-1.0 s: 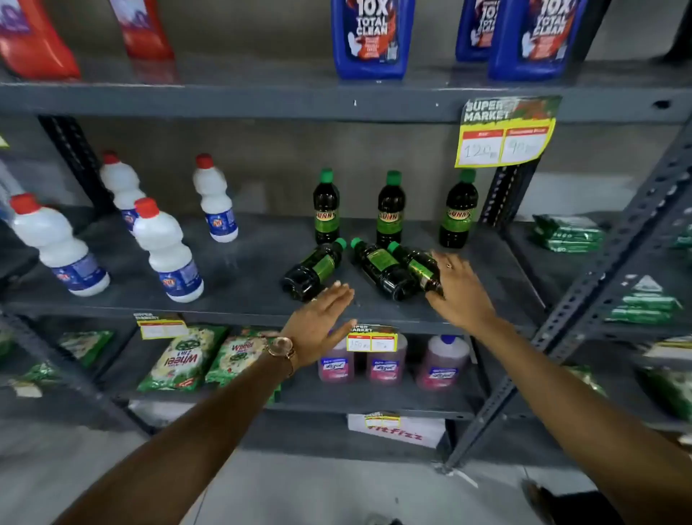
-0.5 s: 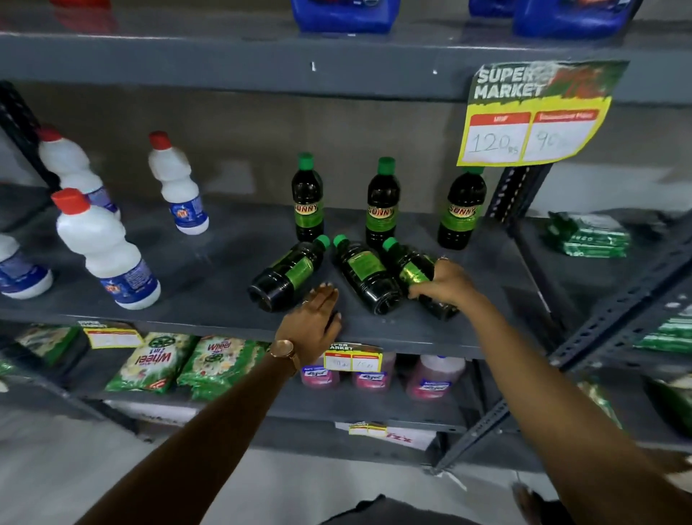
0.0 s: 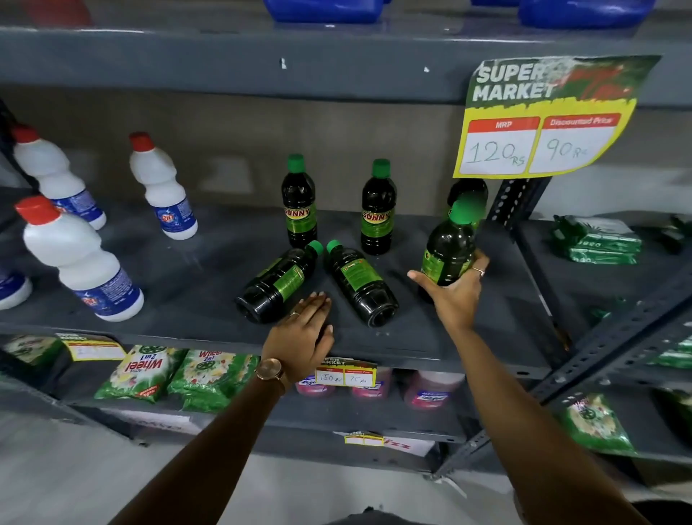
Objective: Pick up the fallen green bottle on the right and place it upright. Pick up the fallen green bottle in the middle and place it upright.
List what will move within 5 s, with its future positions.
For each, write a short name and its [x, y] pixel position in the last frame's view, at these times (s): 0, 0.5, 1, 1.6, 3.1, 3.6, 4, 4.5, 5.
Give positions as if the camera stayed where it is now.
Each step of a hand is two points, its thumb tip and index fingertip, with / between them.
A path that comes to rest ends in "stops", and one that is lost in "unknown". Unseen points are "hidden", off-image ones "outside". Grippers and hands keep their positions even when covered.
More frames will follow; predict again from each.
dark bottle with green cap and label: [449, 249] [444, 249] [449, 246] [483, 292] [488, 310] stops
dark bottle with green cap and label: [361, 284] [361, 284] [361, 284] [361, 284] [361, 284] [366, 260] [369, 254] [386, 254] [388, 257]
left hand: [329, 328]/[325, 305] [332, 326]/[327, 298] [332, 326]/[327, 299] [334, 327]/[329, 303] [223, 266]/[223, 247] [241, 286]/[236, 263] stops
right hand: [412, 272]/[463, 250] [421, 284]/[449, 256] [417, 280]/[449, 261] [442, 319]/[489, 300] [342, 293]/[396, 269] [337, 280]/[361, 273] [328, 276]/[376, 255] [345, 276]/[396, 260] [356, 289]/[391, 271]

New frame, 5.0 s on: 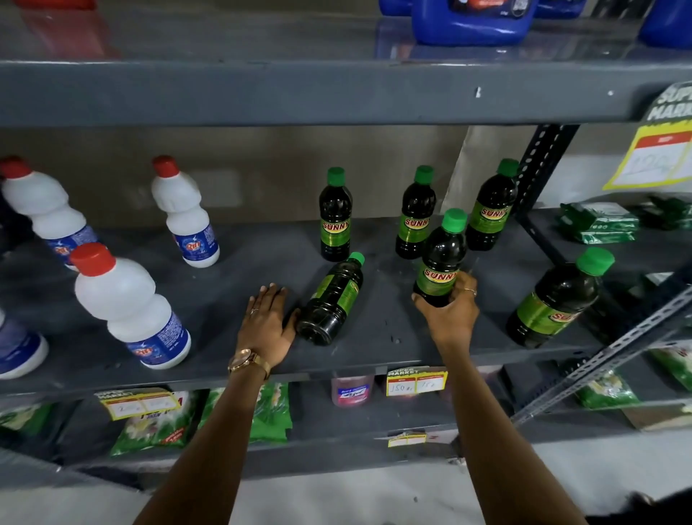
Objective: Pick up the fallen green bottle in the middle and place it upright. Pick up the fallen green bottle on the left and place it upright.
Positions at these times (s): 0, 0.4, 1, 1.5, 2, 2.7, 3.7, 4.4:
dark bottle with green cap and label: [441, 261] [462, 305] stops
dark bottle with green cap and label: [332, 300] [332, 300] [332, 300] [336, 303] [347, 260] [344, 255] [345, 262] [350, 312]
right hand: [412, 296]/[446, 274] [433, 346]/[465, 316] [378, 372]/[401, 350] [323, 280]/[344, 302] [320, 277]/[357, 253] [320, 291]/[340, 265] [329, 305]/[347, 278] [343, 370]/[358, 325]

